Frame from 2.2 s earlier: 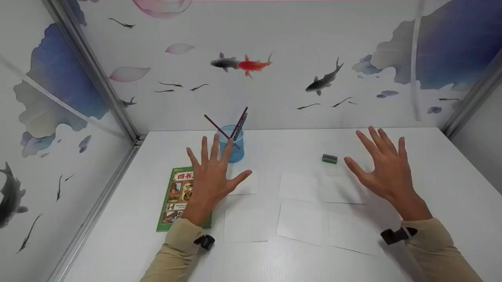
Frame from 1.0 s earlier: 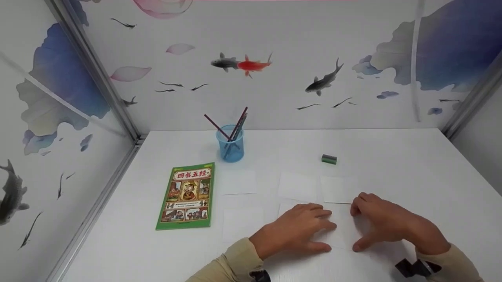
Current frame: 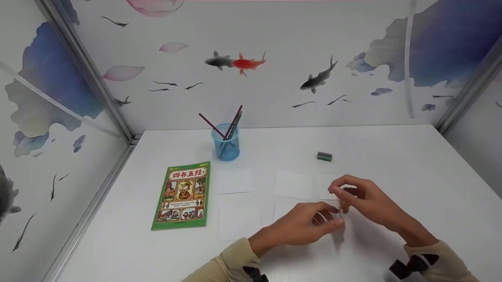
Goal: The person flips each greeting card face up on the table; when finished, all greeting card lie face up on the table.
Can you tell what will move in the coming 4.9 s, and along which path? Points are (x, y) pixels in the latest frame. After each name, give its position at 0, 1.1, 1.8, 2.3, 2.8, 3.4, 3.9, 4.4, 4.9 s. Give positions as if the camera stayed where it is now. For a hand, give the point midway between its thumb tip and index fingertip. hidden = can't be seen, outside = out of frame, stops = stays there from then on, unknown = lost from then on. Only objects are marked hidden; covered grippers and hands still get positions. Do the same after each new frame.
pink carnation greeting card: (340, 213) (324, 200) (344, 221) (351, 231) (340, 236) stops
red calligraphy card (桃李满天下): (284, 208) (284, 208) (284, 208) (284, 208) (284, 208) (286, 217) (289, 213) (282, 191) (286, 192)
left hand: (343, 220) (329, 203) (334, 212) (334, 215) (291, 222) (286, 218) (286, 213) (293, 194) (284, 190)
right hand: (334, 192) (337, 187) (345, 206) (347, 218) (324, 212) (300, 216) (298, 203) (291, 187) (297, 184)

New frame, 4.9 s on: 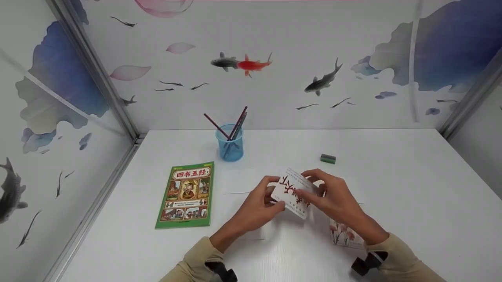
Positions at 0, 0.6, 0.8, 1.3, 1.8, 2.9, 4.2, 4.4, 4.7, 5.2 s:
red calligraphy card (桃李满天下): (292, 193) (292, 201) (291, 205) (293, 210) (294, 225) stops
plum blossom greeting card: hidden hidden hidden hidden hidden (242, 221) (240, 192) (243, 195) (243, 183) (236, 205)
left hand: (288, 191) (284, 188) (283, 187) (287, 198) (290, 213) (245, 219) (246, 190) (248, 190) (241, 182) (245, 189)
right hand: (301, 185) (300, 185) (298, 192) (302, 195) (299, 214) (257, 214) (252, 185) (258, 182) (262, 182) (254, 191)

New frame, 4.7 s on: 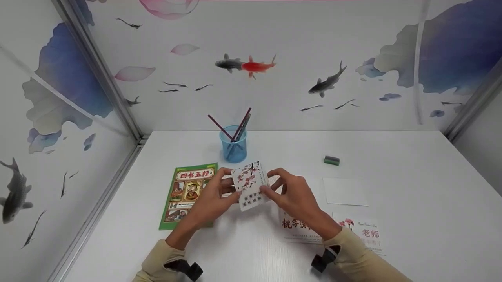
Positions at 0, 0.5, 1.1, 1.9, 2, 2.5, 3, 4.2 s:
plum blossom greeting card: (251, 186) (244, 208) (246, 217) stops
red calligraphy card (老师您辛苦了): (345, 191) (345, 191) (345, 191) (345, 191) (345, 191) (342, 184) (343, 183) (337, 182)
left hand: (245, 184) (249, 191) (252, 212) (291, 201) (301, 200) (337, 202) (340, 204) (330, 174)
right hand: (266, 184) (258, 193) (259, 213) (309, 186) (327, 183) (350, 184) (351, 177) (343, 169)

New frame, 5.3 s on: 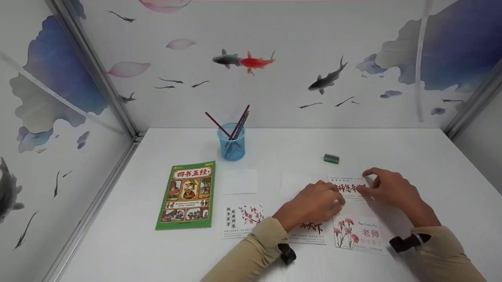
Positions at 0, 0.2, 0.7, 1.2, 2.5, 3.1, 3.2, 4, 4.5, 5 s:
red calligraphy card (师恩难忘): (293, 183) (293, 183) (293, 183) (297, 188) (302, 173) (296, 176) (295, 177) (293, 167) (291, 176) (295, 184)
left hand: (345, 206) (340, 201) (290, 183) (289, 186) (295, 173) (292, 171) (293, 171) (289, 163) (283, 166) (282, 182)
right hand: (362, 183) (360, 184) (317, 183) (305, 188) (304, 158) (299, 167) (300, 167) (306, 158) (303, 168) (302, 185)

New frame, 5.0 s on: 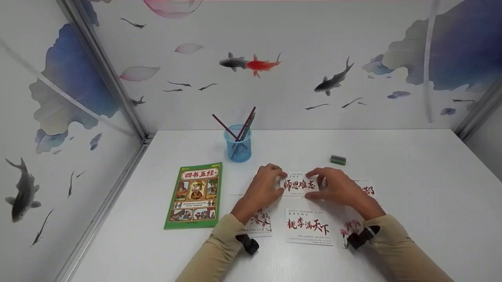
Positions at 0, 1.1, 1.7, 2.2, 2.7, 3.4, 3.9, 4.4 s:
left hand: (288, 183) (240, 182) (244, 183) (244, 183) (244, 182) (235, 163) (244, 168) (244, 171)
right hand: (309, 187) (270, 186) (259, 181) (259, 180) (260, 178) (269, 173) (267, 169) (262, 168)

